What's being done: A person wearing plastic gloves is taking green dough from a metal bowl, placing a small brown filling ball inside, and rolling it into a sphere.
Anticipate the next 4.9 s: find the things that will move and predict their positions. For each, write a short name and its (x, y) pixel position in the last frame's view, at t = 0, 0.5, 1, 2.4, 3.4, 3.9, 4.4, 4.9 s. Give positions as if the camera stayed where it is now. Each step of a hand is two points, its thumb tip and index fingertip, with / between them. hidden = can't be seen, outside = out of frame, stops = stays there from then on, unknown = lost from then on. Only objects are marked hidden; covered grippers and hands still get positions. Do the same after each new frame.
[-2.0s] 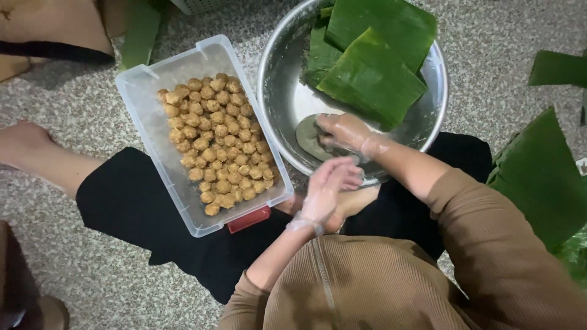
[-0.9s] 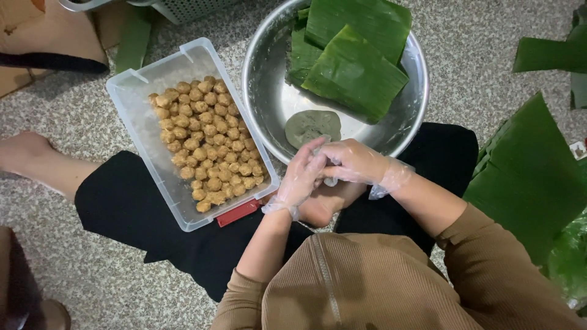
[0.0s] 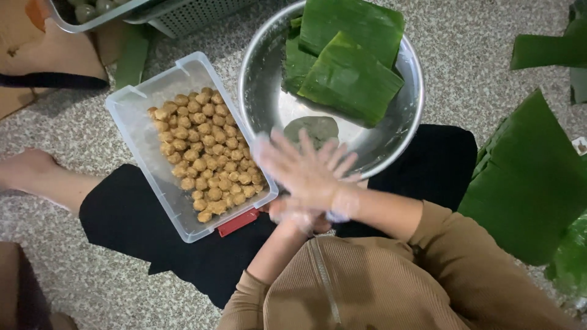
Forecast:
small piece of green dough: (308, 168) (304, 170) (299, 173) (167, 168) (276, 166) (292, 167) (289, 171) (295, 169)
left hand: (293, 153)/(319, 137) (309, 161)/(328, 142) (290, 163)/(292, 148) (160, 173)/(162, 163) (281, 172)/(258, 135) (298, 173)/(290, 148) (290, 169)/(291, 151) (281, 165)/(291, 144)
right hand: (273, 211)/(262, 151) (273, 180)/(275, 110) (283, 156)/(286, 142) (200, 152)/(200, 153) (275, 173)/(263, 156) (292, 174)/(275, 154) (281, 200)/(271, 150) (289, 187)/(292, 149)

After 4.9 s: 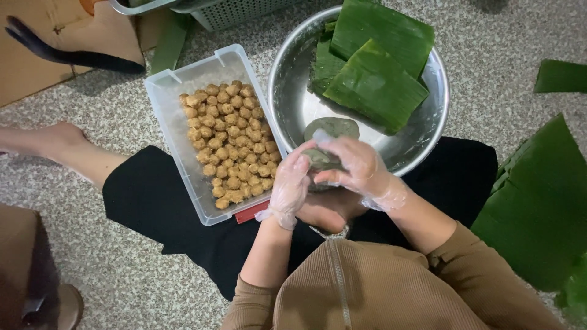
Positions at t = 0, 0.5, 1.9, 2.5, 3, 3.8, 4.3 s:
left hand: (306, 154)/(316, 137) (327, 167)/(319, 145) (307, 149)/(323, 146) (326, 160)/(318, 138) (307, 147)/(324, 149) (268, 187)/(306, 130) (267, 153)/(294, 136)
right hand: (313, 176)/(320, 139) (328, 162)/(329, 150) (314, 176)/(318, 143) (330, 160)/(333, 147) (334, 142)/(340, 147) (280, 185)/(283, 132) (287, 174)/(282, 137)

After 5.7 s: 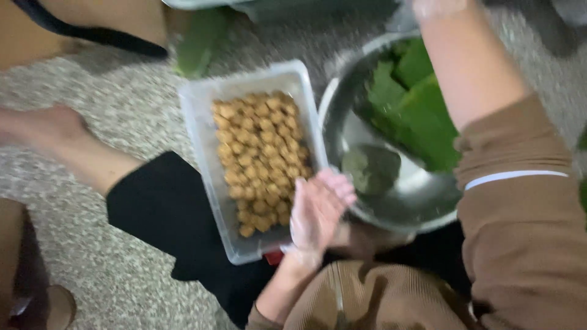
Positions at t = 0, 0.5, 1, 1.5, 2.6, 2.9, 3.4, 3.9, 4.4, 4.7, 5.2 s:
small piece of green dough: hidden hidden hidden (386, 184) (375, 205) (369, 198) (373, 209) (375, 212) (378, 216) (380, 218) (302, 202)
left hand: (295, 177)/(325, 170) (299, 174)/(327, 168) (358, 196)/(380, 186) (374, 194)/(366, 174) (370, 186)/(381, 177) (365, 184)/(370, 171) (375, 190)/(377, 172) (355, 201)/(382, 185) (387, 214)/(395, 198) (371, 208)/(384, 196) (268, 213)/(297, 189)

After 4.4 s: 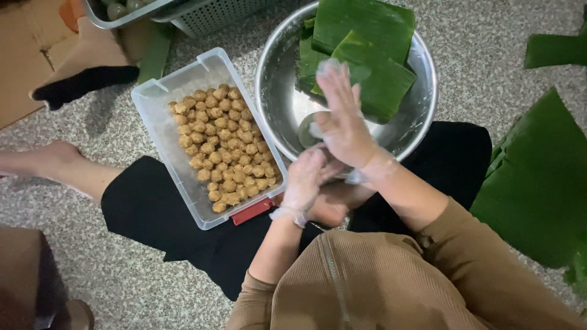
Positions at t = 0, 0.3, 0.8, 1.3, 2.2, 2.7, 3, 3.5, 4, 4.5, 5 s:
small piece of green dough: (309, 160) (308, 160) (222, 148) (172, 179) (260, 155) (291, 155) (288, 155) (302, 152) (309, 158) (312, 161) (308, 156)
brown filling ball: hidden hidden hidden hidden (256, 154) (291, 157) (295, 155) (303, 151) (305, 157) hidden hidden
left hand: (314, 155)/(323, 143) (294, 150)/(306, 140) (198, 164)/(218, 140) (159, 174)/(160, 161) (269, 158)/(259, 144) (293, 163)/(280, 130) (297, 161)/(275, 127) (307, 161)/(306, 142) (302, 164)/(308, 138) (309, 158)/(309, 145) (296, 154)/(303, 133)
right hand: (317, 118)/(315, 76) (294, 151)/(297, 133) (209, 162)/(210, 144) (239, 148)/(236, 142) (257, 159)/(251, 147) (288, 169)/(270, 149) (291, 162)/(280, 143) (297, 170)/(293, 132) (311, 171)/(305, 147) (304, 168)/(306, 150) (303, 159)/(302, 143)

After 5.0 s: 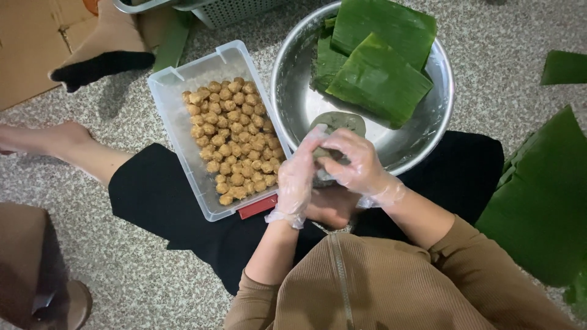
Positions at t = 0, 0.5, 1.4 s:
small piece of green dough: (323, 155) (317, 151) (309, 144)
left hand: (312, 153)/(319, 132) (317, 155)/(317, 144) (308, 151)/(308, 130)
right hand: (318, 158)/(317, 142) (315, 158)/(314, 146) (332, 151)/(335, 142)

